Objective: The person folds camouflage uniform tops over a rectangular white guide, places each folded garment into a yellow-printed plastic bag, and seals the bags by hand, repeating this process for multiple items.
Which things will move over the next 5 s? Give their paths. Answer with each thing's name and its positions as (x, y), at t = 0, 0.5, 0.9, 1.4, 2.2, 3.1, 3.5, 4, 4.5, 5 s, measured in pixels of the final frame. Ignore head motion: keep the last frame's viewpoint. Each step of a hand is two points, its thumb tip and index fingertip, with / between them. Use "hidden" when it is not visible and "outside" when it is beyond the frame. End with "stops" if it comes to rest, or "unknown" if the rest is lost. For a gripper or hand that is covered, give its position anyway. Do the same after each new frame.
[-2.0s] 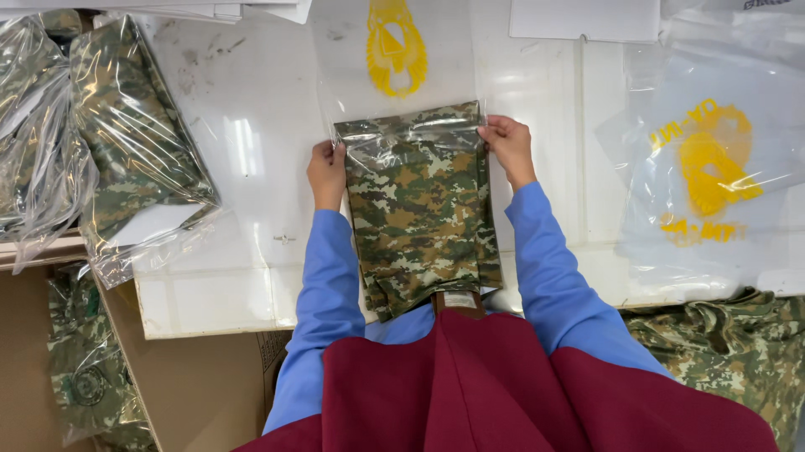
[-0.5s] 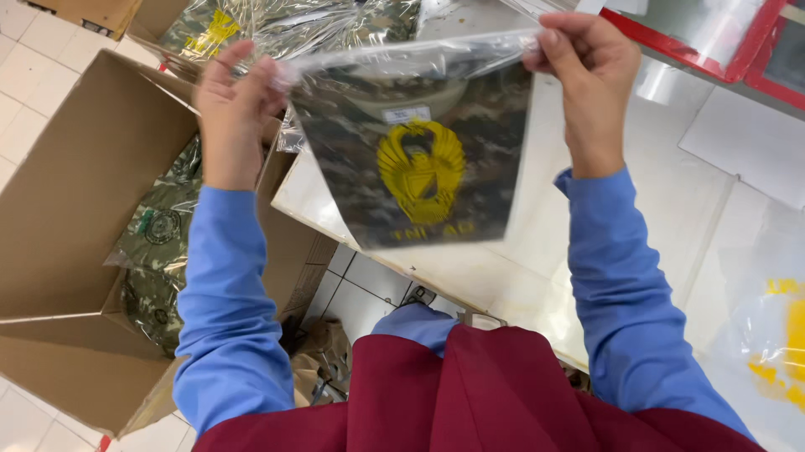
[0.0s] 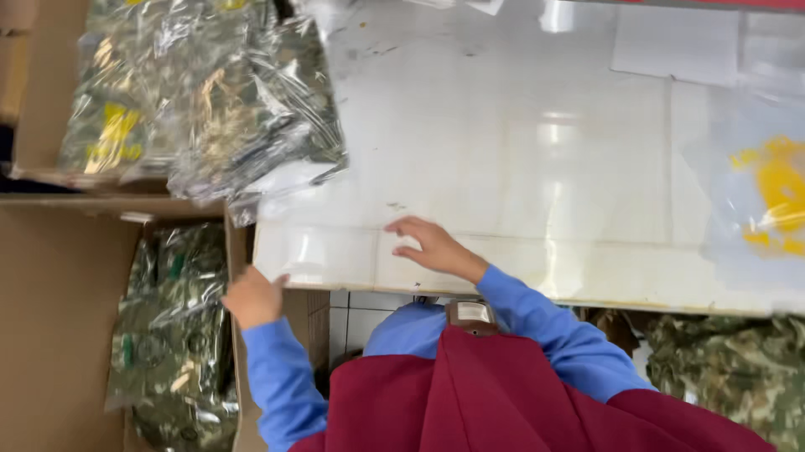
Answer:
camouflage shirt: hidden (783, 394) (783, 394) outside outside (681, 150) (522, 149) stops
left hand: (288, 273)/(251, 267) (430, 315)/(442, 296) (539, 348)/(550, 323) (600, 395)/(604, 368) outside (272, 189)/(280, 168) (430, 248)/(425, 221) (426, 253)/(377, 199) (422, 261)/(373, 204) (423, 259)/(371, 204)
right hand: (395, 250)/(386, 227) (566, 315)/(566, 304) outside outside outside outside (646, 250)/(656, 227) (595, 233)/(627, 204) (570, 94)/(574, 79) outside

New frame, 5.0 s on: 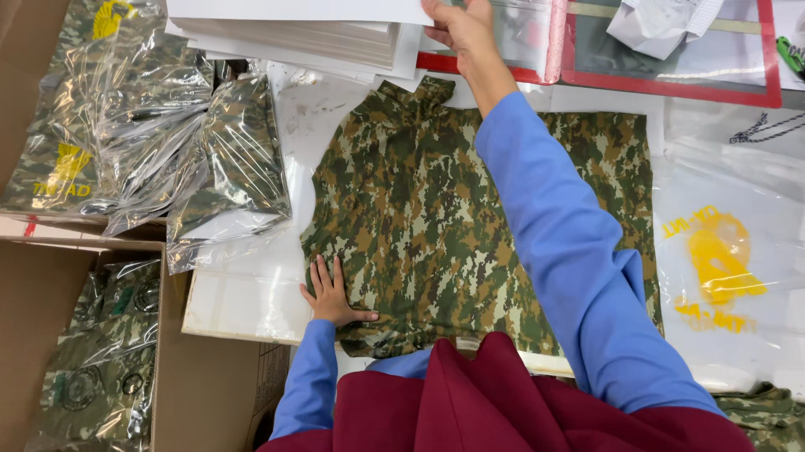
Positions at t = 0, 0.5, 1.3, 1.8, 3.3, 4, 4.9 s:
camouflage shirt: (472, 226) (474, 225) (515, 228) (512, 224) (511, 211) (497, 188) (498, 209)
white rectangular cardboard guide: (302, 9) (351, 109) (403, 215) (401, 216) (328, 218) stops
left hand: (379, 318)/(334, 257) (318, 249)/(300, 247) (311, 257)/(306, 258) (310, 256)/(304, 259) (391, 196)/(386, 181) (372, 198)/(368, 198) (374, 201)/(345, 170)

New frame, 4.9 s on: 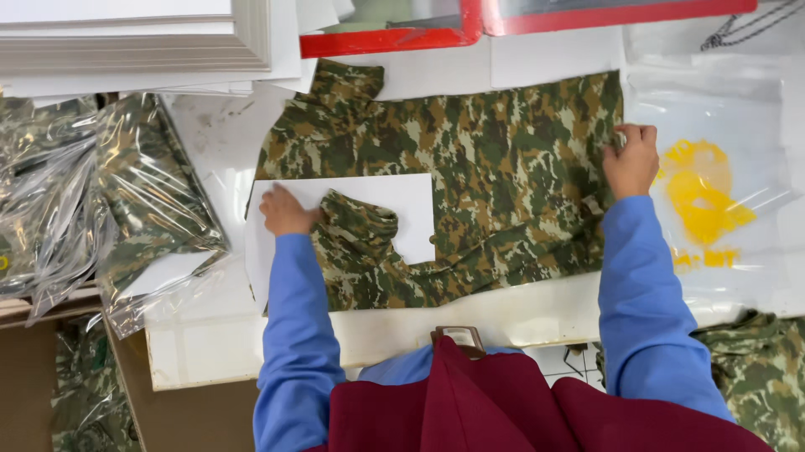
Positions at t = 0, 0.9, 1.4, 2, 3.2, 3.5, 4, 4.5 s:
camouflage shirt: (453, 195) (443, 232) (453, 240) (457, 243) (437, 247) (433, 242) (438, 244) (455, 228)
left hand: (316, 210)/(273, 183) (301, 273)/(306, 266) (309, 281)/(294, 272) (311, 265)/(304, 266) (300, 268)/(287, 282) (298, 264)/(287, 274) (293, 262)/(285, 266) (299, 255)/(290, 259)
right hand: (605, 145)/(621, 129) (622, 236)/(620, 228) (367, 201)/(382, 180) (317, 273)/(314, 267) outside outside (411, 86)/(403, 80) (322, 256)/(299, 259)

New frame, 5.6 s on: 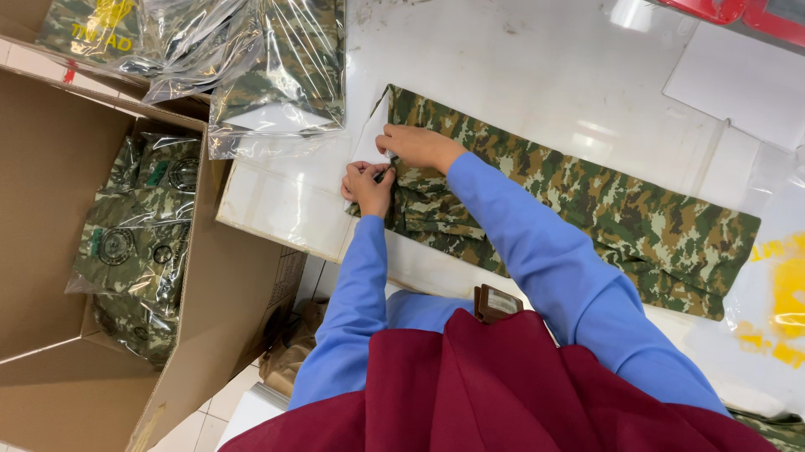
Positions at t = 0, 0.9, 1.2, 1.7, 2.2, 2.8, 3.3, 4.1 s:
camouflage shirt: (553, 201) (555, 205) (557, 207) (554, 208) (559, 204) (514, 185) (488, 148) (556, 155)
left hand: (394, 170)/(385, 170) (390, 171)/(384, 174) (388, 172)/(382, 171) (389, 169)/(381, 172) (385, 160)/(377, 160) (400, 123)/(395, 98) (388, 154)/(366, 145) (465, 218)/(443, 185)
right hand: (402, 148)/(389, 155) (384, 156)/(367, 151) (385, 153)/(374, 150) (399, 170)/(385, 159) (462, 180)/(467, 144) (627, 187)/(651, 188) (491, 230)/(477, 205) (685, 265)/(721, 259)

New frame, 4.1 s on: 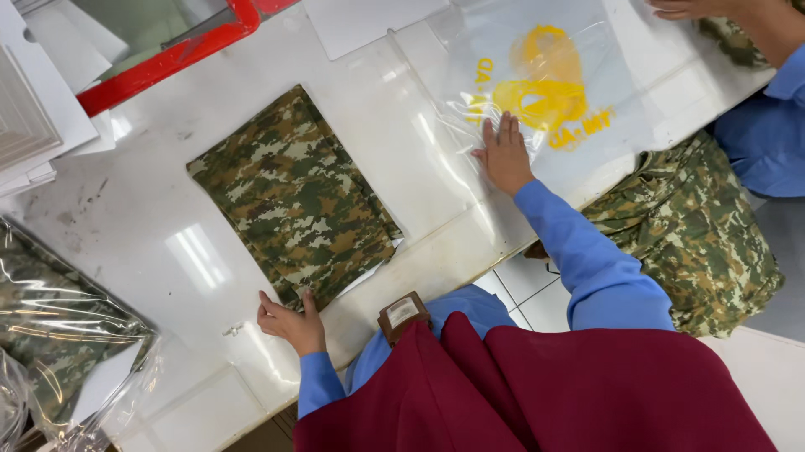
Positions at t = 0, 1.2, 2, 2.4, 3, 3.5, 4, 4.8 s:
camouflage shirt: (296, 198) (279, 211) stops
clear plastic bag with yellow print: (535, 88) (259, 208) (257, 199) (291, 205) (286, 224) (300, 240) (322, 199) (193, 157)
left hand: (307, 293)/(262, 295) (160, 268)/(214, 231) (304, 203)/(281, 199) (336, 224)/(340, 217) (337, 228)/(332, 227) (354, 288)/(357, 266) (308, 307)/(292, 280) (205, 216)/(202, 215)
right hand: (473, 150)/(488, 122) (357, 212)/(361, 182) (346, 207)/(355, 206) (351, 210)/(366, 218) (359, 247)/(379, 187) (389, 263)/(371, 257) (443, 218)/(438, 206) (298, 119)/(297, 129)

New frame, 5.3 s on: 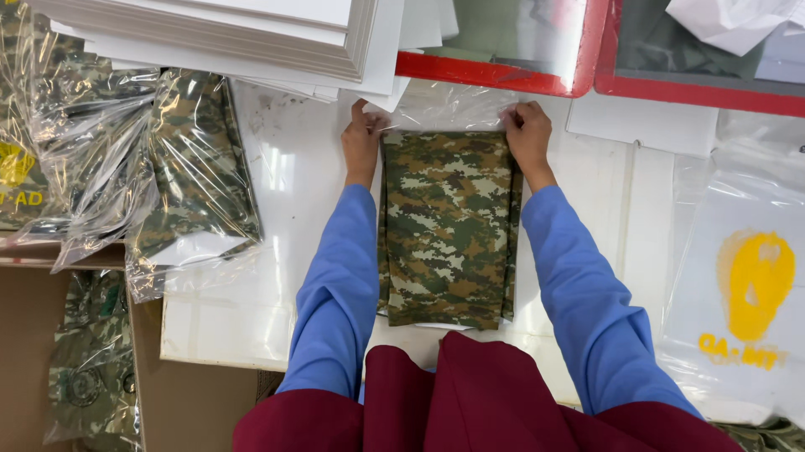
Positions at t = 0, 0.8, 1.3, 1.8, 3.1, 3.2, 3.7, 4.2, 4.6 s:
camouflage shirt: (449, 226) (454, 273) (450, 266) (439, 280) (427, 276) (428, 280) (334, 367) outside (97, 274)
clear plastic bag with yellow print: (443, 110) (397, 160) (345, 160) (401, 141) (428, 258) (429, 260) (343, 342) (7, 237) (105, 272)
left hand: (384, 118)/(366, 99) (388, 263)/(355, 229) (441, 178)/(436, 173) (495, 191)/(504, 182) (375, 340)/(368, 331) (383, 355)/(375, 344) outside/(293, 431) outside (60, 361)/(43, 344)
right hand: (504, 113)/(509, 116) (515, 191)/(532, 172) (487, 183)/(497, 178) (486, 187)/(500, 175) (513, 323)/(523, 305) (487, 329)/(507, 305) (448, 373)/(449, 333) (152, 258)/(165, 204) (211, 310)/(177, 301)

